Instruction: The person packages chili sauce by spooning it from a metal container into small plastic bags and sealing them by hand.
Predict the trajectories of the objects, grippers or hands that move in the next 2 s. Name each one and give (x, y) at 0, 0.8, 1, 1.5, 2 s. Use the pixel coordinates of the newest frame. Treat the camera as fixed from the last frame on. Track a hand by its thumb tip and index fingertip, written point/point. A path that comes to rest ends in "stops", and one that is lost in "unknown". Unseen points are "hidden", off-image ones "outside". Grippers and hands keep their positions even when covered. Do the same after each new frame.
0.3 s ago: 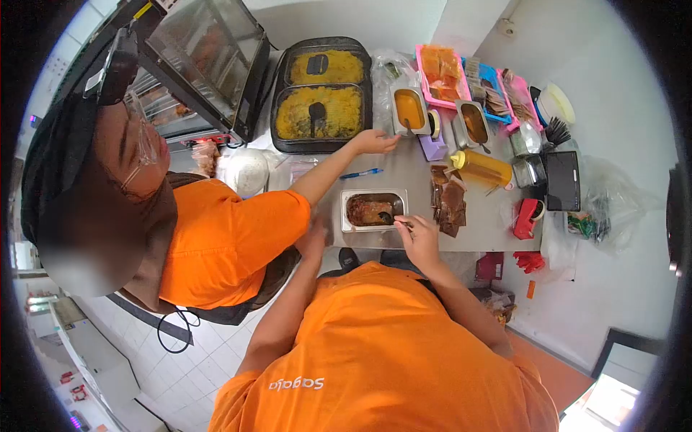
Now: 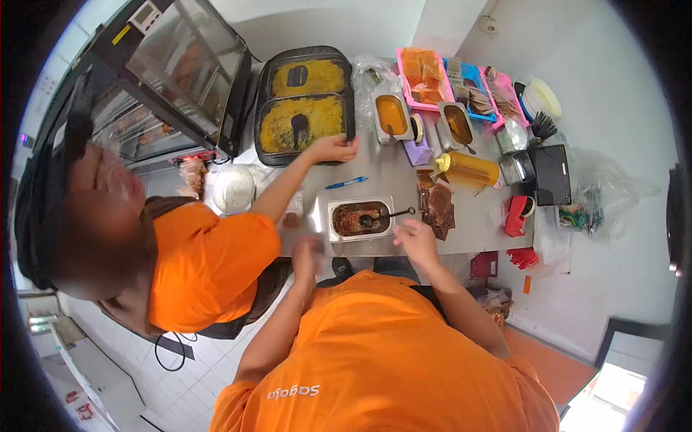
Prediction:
small clear plastic bag: (315, 225) (354, 255) (355, 263) (355, 266) (323, 257)
left hand: (311, 239)/(314, 237) (364, 261)/(356, 262) (363, 265)/(358, 265) (357, 272)/(353, 264) (336, 264)/(330, 262)
right hand: (396, 228)/(399, 222) (374, 261)/(373, 262) (366, 269)/(365, 269) (367, 260)/(372, 260) (387, 207)/(386, 213)

